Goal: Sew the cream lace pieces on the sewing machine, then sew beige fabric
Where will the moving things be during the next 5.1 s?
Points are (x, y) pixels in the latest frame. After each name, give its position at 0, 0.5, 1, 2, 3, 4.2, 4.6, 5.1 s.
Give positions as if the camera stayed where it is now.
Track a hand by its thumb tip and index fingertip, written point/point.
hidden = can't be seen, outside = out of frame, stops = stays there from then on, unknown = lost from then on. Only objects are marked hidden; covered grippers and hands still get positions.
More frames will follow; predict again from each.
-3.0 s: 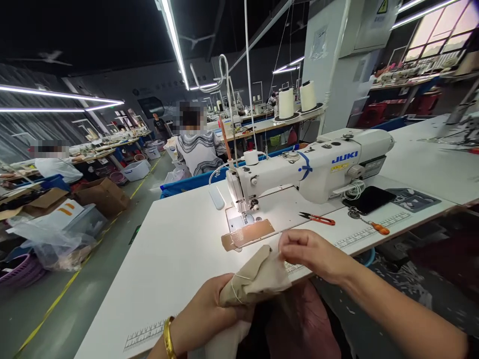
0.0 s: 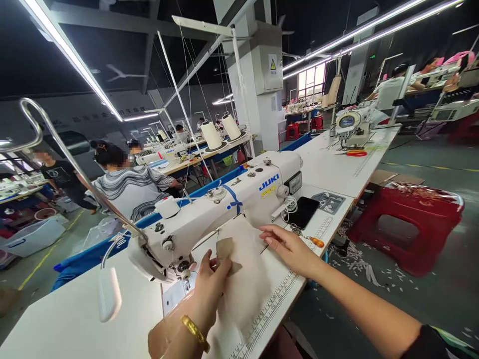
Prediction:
stack of cream lace pieces: (245, 269) (255, 264) (251, 246) (242, 240) (226, 255) stops
sheer cream lace piece: hidden hidden hidden hidden (205, 325) (199, 345) stops
right hand: (264, 238)/(258, 231) (260, 256)/(256, 233) (266, 230)/(259, 218) (258, 261)/(244, 241) (221, 305)/(208, 303) (218, 333)/(197, 308) (191, 310)/(197, 311) (190, 309)/(191, 306)

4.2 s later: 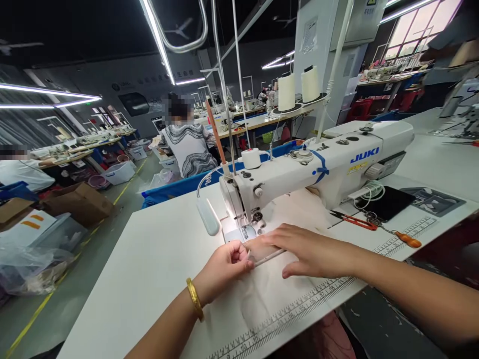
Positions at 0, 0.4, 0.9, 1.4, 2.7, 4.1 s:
left hand: (257, 259)/(243, 263) (259, 251)/(248, 257) (256, 248)/(254, 264) (255, 246)/(250, 257) (256, 245)/(254, 253) (244, 251)/(253, 254)
right hand: (277, 273)/(259, 248) (255, 247)/(260, 251) (255, 247)/(253, 245) (256, 247)/(256, 252) (257, 245)/(259, 251) (255, 239)/(255, 244)

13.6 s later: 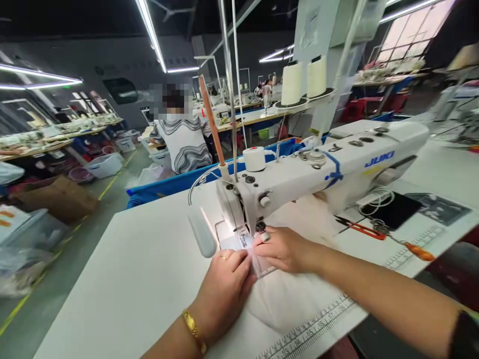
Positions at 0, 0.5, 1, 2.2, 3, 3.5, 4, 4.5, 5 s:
sheer cream lace piece: (266, 287) (264, 286) (263, 281) (259, 277) (250, 250) (255, 271) (255, 271) (248, 257) (247, 250)
left hand: (250, 273)/(256, 263) (249, 272)/(255, 259) (246, 268)/(252, 256) (250, 299)/(256, 278) (242, 258)/(240, 266) (247, 271)/(250, 283) (241, 272)/(257, 276) (234, 261)/(247, 263) (236, 256)/(244, 267)
right hand: (263, 254)/(260, 260) (265, 255)/(253, 260) (264, 252)/(251, 254) unknown

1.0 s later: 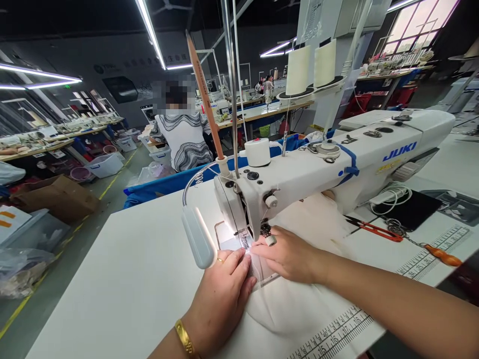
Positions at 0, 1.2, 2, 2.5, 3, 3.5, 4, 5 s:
sheer cream lace piece: (267, 287) (263, 283) (252, 253) (258, 278) (259, 277) (251, 261) (249, 253) (252, 262)
left hand: (248, 273)/(255, 260) (254, 308)/(260, 286) (243, 262)/(242, 272) (250, 277)/(253, 291) (243, 279)/(260, 283) (235, 266)/(249, 267) (237, 260)/(246, 271) (244, 272)/(257, 273)

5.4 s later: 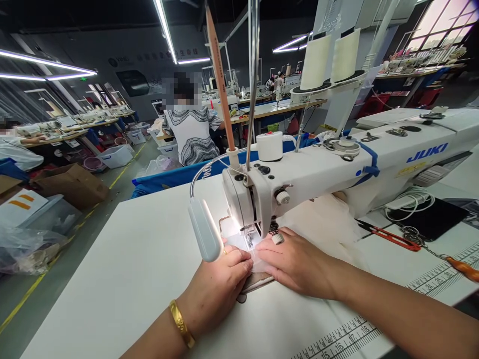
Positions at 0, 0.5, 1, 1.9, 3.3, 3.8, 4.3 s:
sheer cream lace piece: (255, 257) (252, 251) (252, 249) (256, 260) (256, 257) (255, 258) (250, 248)
left hand: (244, 265)/(258, 271) (243, 256)/(253, 260) (243, 252)/(250, 250) (246, 266)/(254, 267) (254, 273)/(261, 280) (249, 274)/(264, 279) (245, 260)/(253, 265)
right hand: (267, 266)/(267, 266) (264, 255)/(263, 256) (263, 250)/(257, 246) (274, 263)/(273, 269) unknown

